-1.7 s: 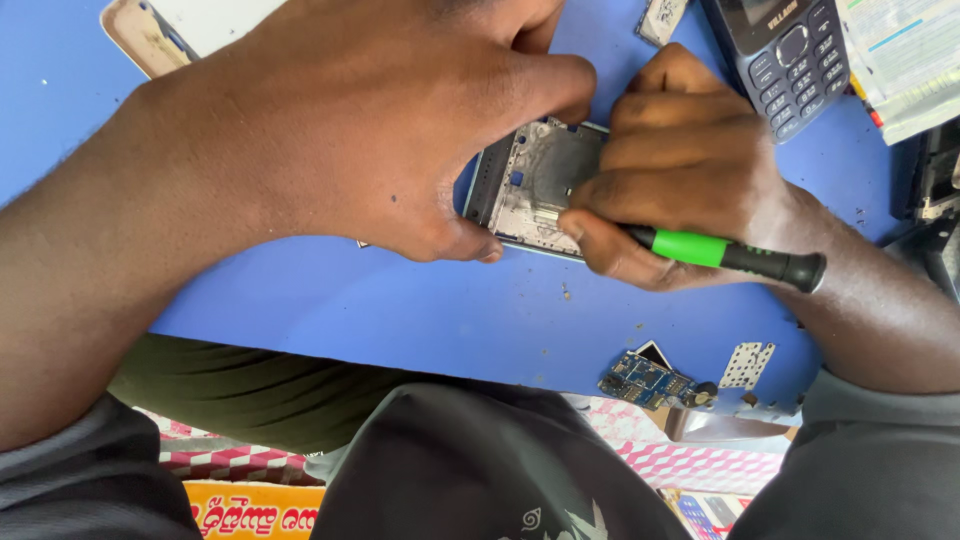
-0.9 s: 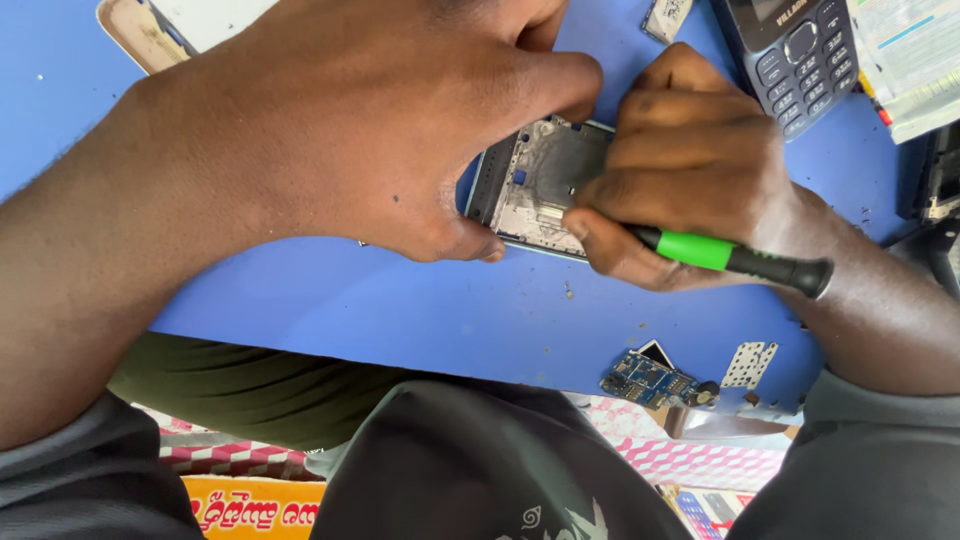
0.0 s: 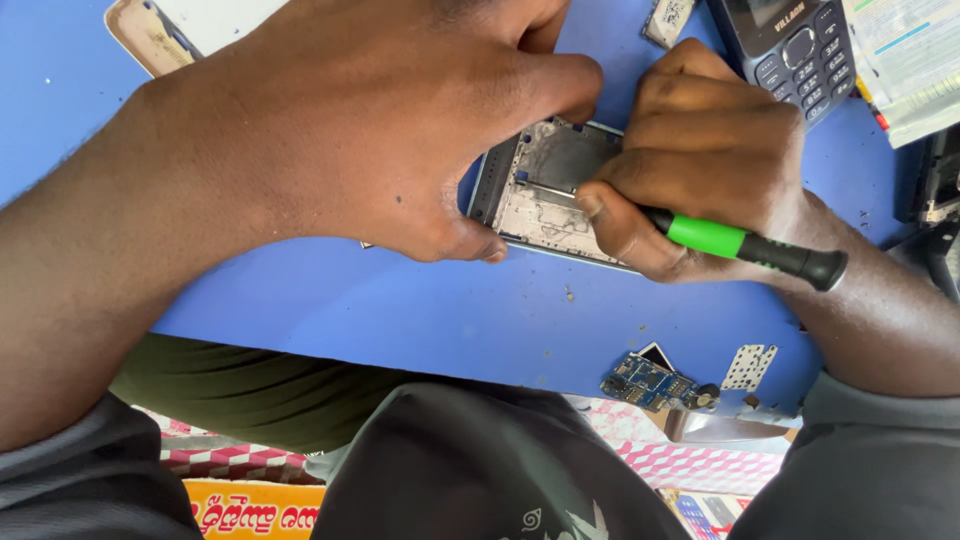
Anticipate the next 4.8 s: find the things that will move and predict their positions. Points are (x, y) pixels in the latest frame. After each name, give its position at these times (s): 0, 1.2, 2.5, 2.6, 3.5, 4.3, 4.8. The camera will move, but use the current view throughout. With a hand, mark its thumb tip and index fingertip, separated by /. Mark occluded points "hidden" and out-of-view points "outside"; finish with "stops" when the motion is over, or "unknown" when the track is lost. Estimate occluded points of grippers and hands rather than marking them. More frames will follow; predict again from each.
green and black screwdriver: (686, 231) (695, 230) (717, 194) (702, 216) (716, 200) (697, 213) (725, 179)
right hand: (578, 185)/(611, 192) (590, 182)/(619, 192) (591, 161)/(630, 169) (595, 196)/(643, 200) (599, 158)/(637, 172) (606, 178)/(633, 180) (598, 147)/(620, 148)

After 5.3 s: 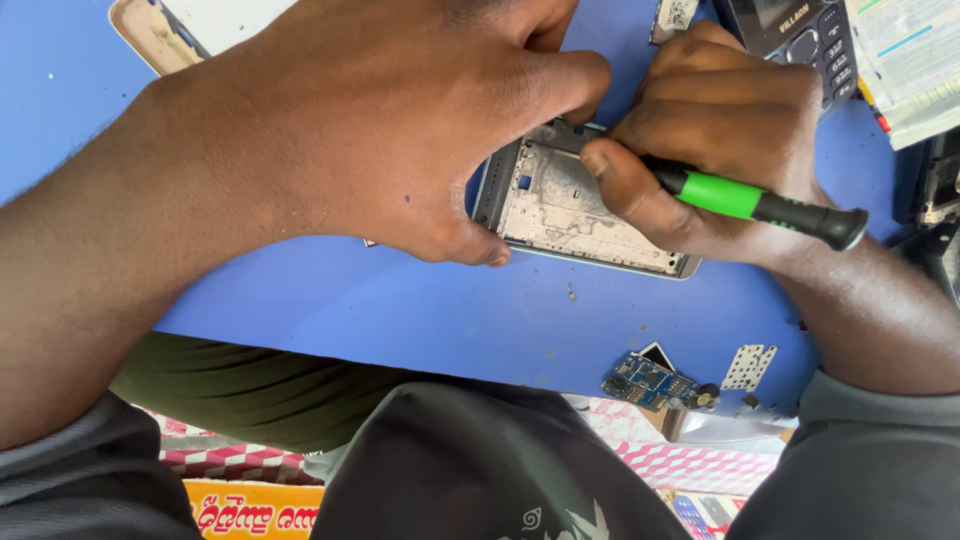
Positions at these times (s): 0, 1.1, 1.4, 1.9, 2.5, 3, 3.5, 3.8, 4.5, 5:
green and black screwdriver: (701, 189) (706, 188) (706, 193) (701, 194) (699, 195) (690, 199) (692, 195) (696, 206) (714, 196) (717, 205)
right hand: (600, 160)/(631, 161) (601, 148)/(633, 145) (590, 146)/(623, 151) (594, 157)/(628, 158) (600, 156)/(637, 161) (586, 141)/(613, 143) (590, 137)/(618, 140) (601, 140)/(628, 145) (613, 141)/(643, 141) (595, 154)/(625, 162)

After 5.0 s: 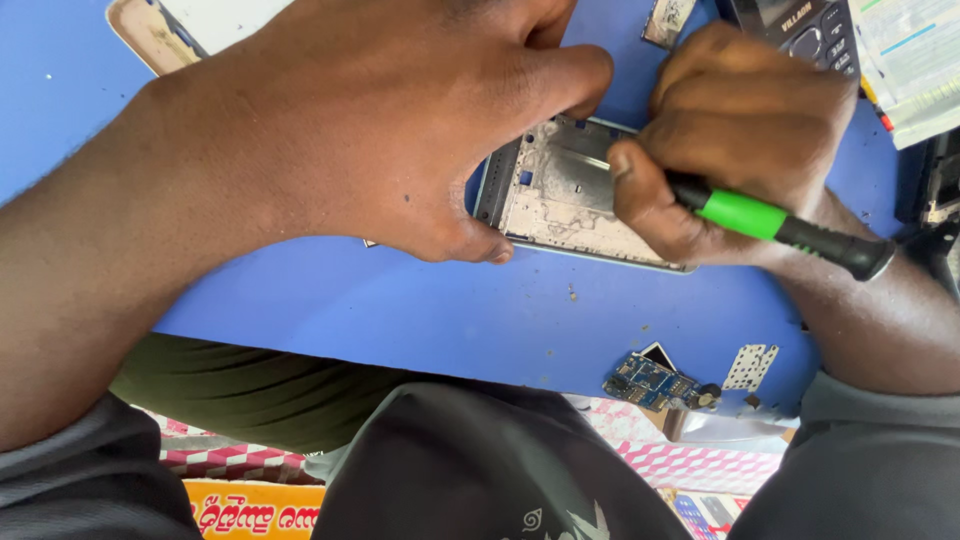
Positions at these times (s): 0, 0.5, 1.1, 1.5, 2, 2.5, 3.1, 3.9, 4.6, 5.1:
green and black screwdriver: (720, 207) (715, 218) (706, 210) (714, 200) (704, 204) (704, 196) (712, 195) (706, 197) (710, 202) (703, 199)
right hand: (595, 156)/(625, 163) (599, 164)/(640, 188) (599, 174)/(627, 177) (598, 152)/(633, 162) (599, 163)/(629, 164) (597, 136)/(636, 144) (607, 130)/(634, 137) (605, 131)/(640, 143) (608, 140)/(643, 151) (598, 125)/(635, 140)

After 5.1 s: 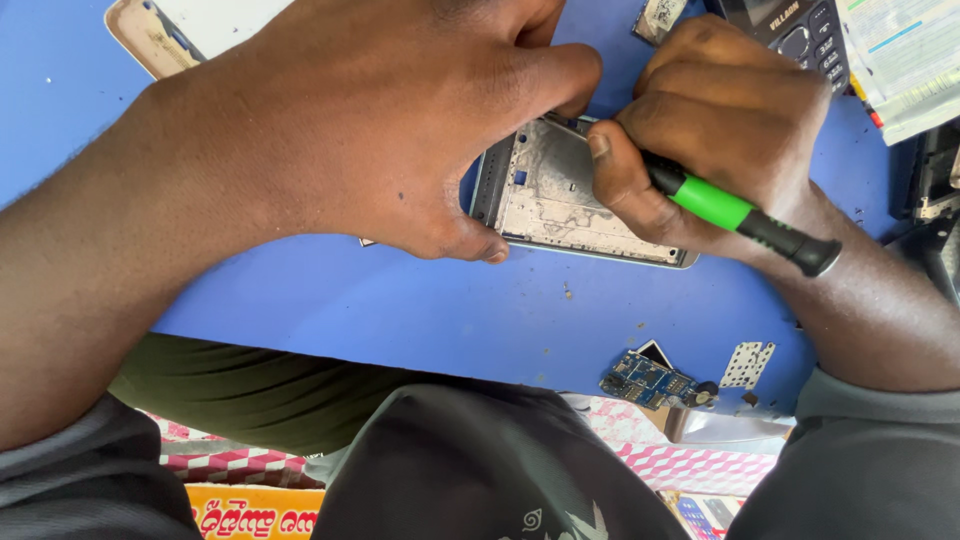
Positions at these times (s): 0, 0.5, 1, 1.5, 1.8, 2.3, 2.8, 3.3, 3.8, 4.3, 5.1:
green and black screwdriver: (691, 195) (695, 199) (698, 197) (698, 195) (706, 185) (707, 186) (711, 181) (703, 186) (705, 184) (692, 195) (700, 184)
right hand: (588, 123)/(625, 137) (599, 139)/(632, 150) (599, 145)/(634, 156) (593, 125)/(627, 137) (599, 130)/(631, 136) (597, 117)/(629, 132) (600, 118)/(636, 128) (599, 120)/(630, 135) (585, 121)/(624, 139) (587, 141)/(620, 148) (582, 136)/(610, 141)

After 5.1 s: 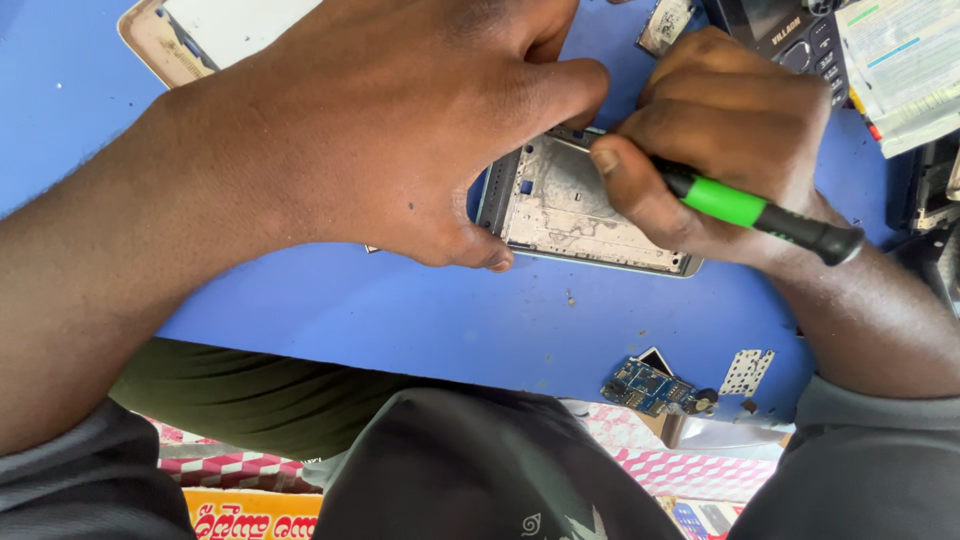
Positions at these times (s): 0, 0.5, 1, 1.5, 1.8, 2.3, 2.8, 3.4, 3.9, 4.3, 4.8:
green and black screwdriver: (705, 195) (697, 200) (692, 212) (685, 227) (686, 225) (683, 231) (679, 237) (702, 218) (693, 221) stops
left hand: (486, 256)/(548, 120) (488, 258)/(549, 122) (487, 259)/(553, 122) (487, 254)/(558, 116) (488, 258)/(565, 111) (488, 259)/(562, 113) (486, 256)/(556, 114) (487, 264)/(552, 121) stops
right hand: (589, 146)/(617, 152) (590, 158)/(617, 159) (571, 181)/(608, 181) (579, 196)/(618, 197) (576, 175)/(614, 189) (572, 172)/(606, 187) (569, 181)/(603, 188) (581, 191)/(617, 197) (583, 185)/(620, 195) (580, 194)/(618, 198) (582, 182)/(617, 183)

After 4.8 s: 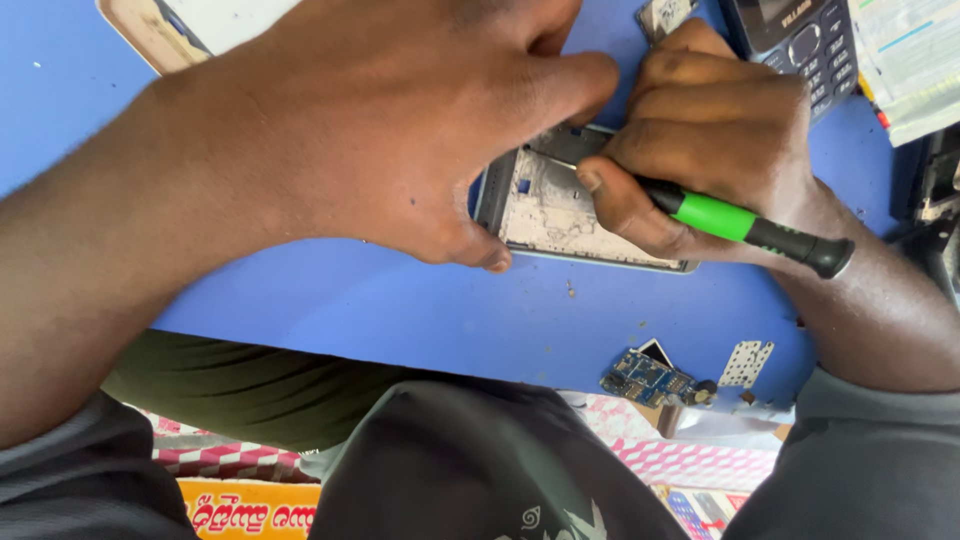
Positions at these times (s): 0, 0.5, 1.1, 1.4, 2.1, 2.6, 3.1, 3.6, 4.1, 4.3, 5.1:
green and black screwdriver: (693, 210) (701, 210) (696, 216) (695, 215) (701, 212) (692, 222) (701, 208) (757, 173) (750, 197) (732, 189) (802, 152)
left hand: (488, 256)/(561, 110) (489, 257)/(565, 94) (487, 258)/(563, 102) (483, 253)/(563, 99) (485, 255)/(561, 95) (485, 258)/(561, 103) (486, 260)/(565, 94) (489, 260)/(562, 105) (472, 244)/(544, 90) (485, 273)/(544, 100) (498, 224)/(561, 134)
right hand: (585, 169)/(621, 170) (581, 169)/(623, 183) (578, 178)/(618, 183) (578, 171)/(615, 177) (576, 155)/(622, 173) (576, 174)/(617, 180) (584, 158)/(626, 172) (632, 129)/(667, 145) (621, 156)/(643, 131) (632, 157)/(656, 136) (684, 142)/(700, 126)

